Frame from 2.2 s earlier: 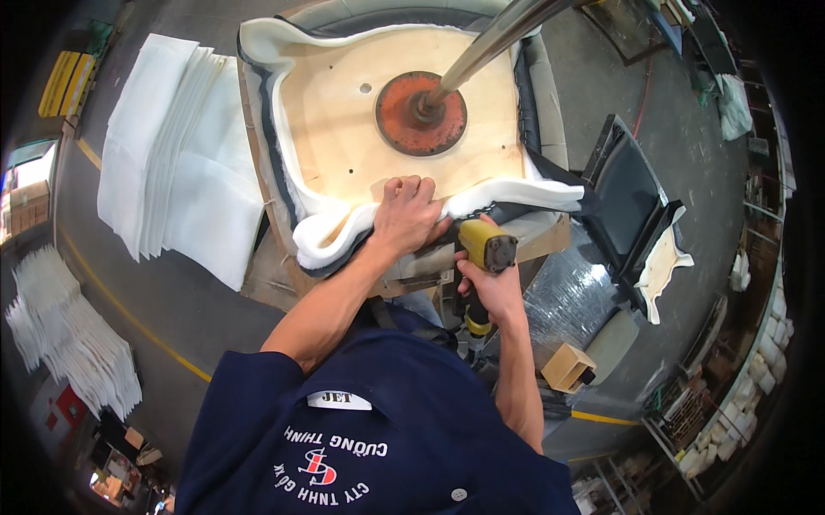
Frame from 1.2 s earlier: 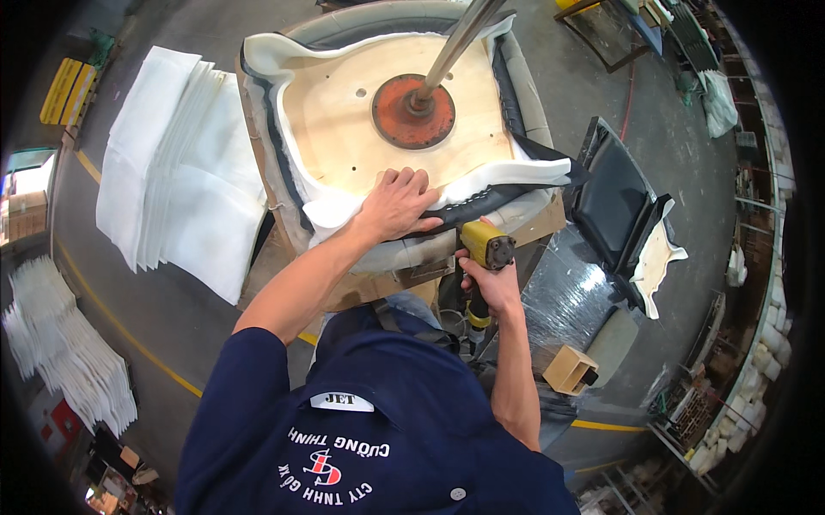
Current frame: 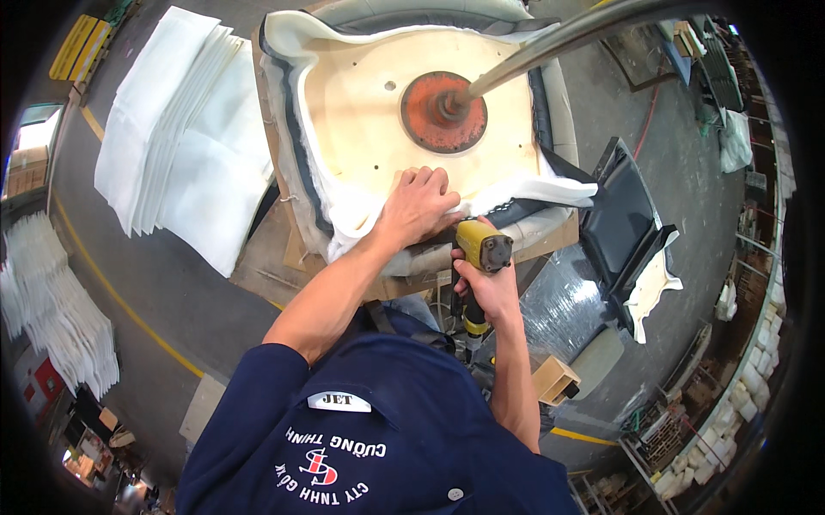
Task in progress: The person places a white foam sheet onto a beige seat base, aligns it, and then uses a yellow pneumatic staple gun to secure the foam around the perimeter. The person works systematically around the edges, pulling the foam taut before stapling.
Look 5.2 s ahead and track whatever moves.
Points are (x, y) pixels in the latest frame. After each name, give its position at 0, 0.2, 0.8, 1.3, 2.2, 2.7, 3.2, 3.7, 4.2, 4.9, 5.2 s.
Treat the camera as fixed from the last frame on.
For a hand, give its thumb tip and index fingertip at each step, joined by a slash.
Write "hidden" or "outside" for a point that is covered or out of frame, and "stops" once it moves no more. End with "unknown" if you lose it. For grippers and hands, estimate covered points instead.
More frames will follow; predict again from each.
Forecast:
yellow pneumatic staple gun: (481, 257) (481, 247) (477, 254) (481, 239) (471, 253) (479, 284) (486, 277) (478, 295) (482, 336) (466, 319) (476, 300)
left hand: (459, 214)/(447, 203) (458, 208)/(446, 200) (443, 229)/(456, 182) stops
right hand: (459, 264)/(478, 219) (460, 255)/(479, 213) (453, 263)/(473, 221) (463, 244)/(473, 215) (452, 259)/(467, 219) (460, 287)/(483, 247) (470, 280)/(489, 251) (463, 300)/(497, 273) (464, 337)/(503, 317) (447, 320)/(485, 295) (458, 303)/(493, 272)

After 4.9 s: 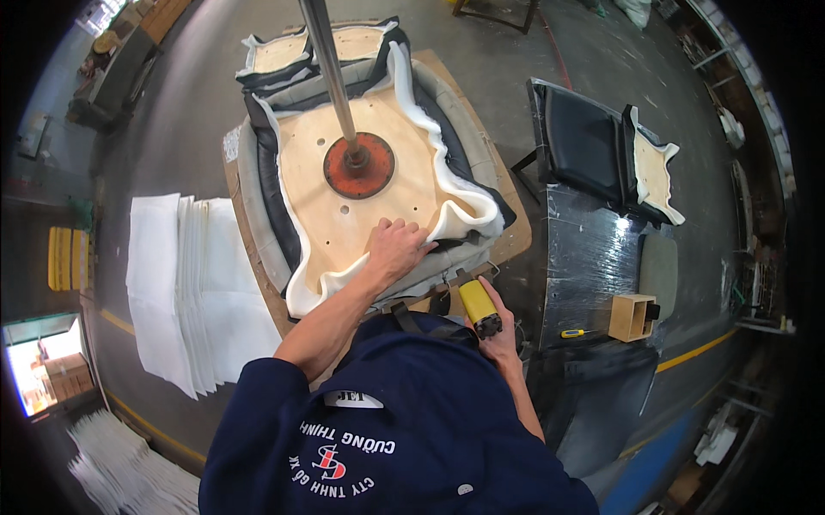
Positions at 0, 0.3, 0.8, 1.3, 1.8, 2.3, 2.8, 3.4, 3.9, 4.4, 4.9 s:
yellow pneumatic staple gun: (478, 306) (474, 286) (441, 255) (427, 251) (430, 287) (458, 267) (441, 287) (421, 272) (482, 245) (482, 223) (469, 220)
left hand: (434, 248)/(419, 242) (429, 248)/(415, 239) (415, 251)/(410, 242) (401, 257)/(401, 244) (378, 287)/(362, 262) (395, 283)/(381, 274) (397, 273)/(388, 268) (396, 270)/(390, 264) (389, 267)/(396, 239) (439, 268)/(454, 237) (443, 271)/(451, 235)
right hand: (464, 317)/(480, 278) (462, 298)/(472, 256) (437, 272)/(443, 233) (428, 266)/(434, 233) (435, 299)/(439, 256) (451, 283)/(458, 243) (427, 300)/(430, 262) (409, 282)/(412, 257) (464, 249)/(464, 244) (466, 229)/(469, 225) (454, 229)/(455, 225)

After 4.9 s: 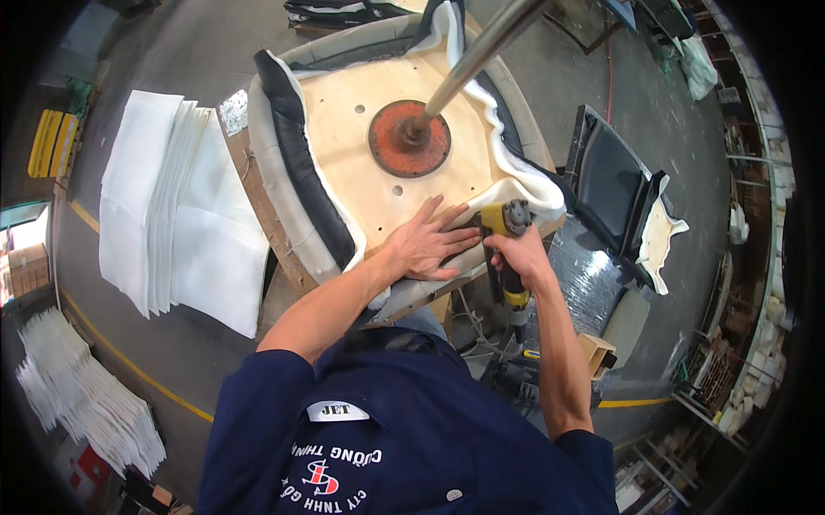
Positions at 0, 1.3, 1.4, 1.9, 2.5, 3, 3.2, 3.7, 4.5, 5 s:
yellow pneumatic staple gun: (505, 234) (492, 241) (488, 238) (478, 245) (475, 250) (469, 252) (470, 253) (462, 254) (468, 292) (492, 343)
plywood seat with white foam and black cover: (404, 154) (409, 150) (406, 151) (407, 150) (403, 149) (408, 151) (407, 149) (404, 149) (411, 153) (381, 143)
left hand: (457, 271)/(476, 238) (444, 276)/(463, 245) (444, 275)/(462, 243) (447, 276)/(456, 247) (436, 283)/(448, 249) (441, 281)/(448, 249) (435, 283)/(445, 251) (429, 289)/(440, 259) (387, 278)/(406, 261) (311, 249)/(312, 231)
right hand: (488, 239)/(489, 233) (476, 248)/(477, 243) (473, 247)/(474, 242) (462, 255)/(462, 249) (459, 258)/(458, 250) (454, 263)/(455, 256) (455, 263)/(454, 250) (447, 265)/(450, 247) (457, 311)/(469, 267) (490, 339)/(509, 342)

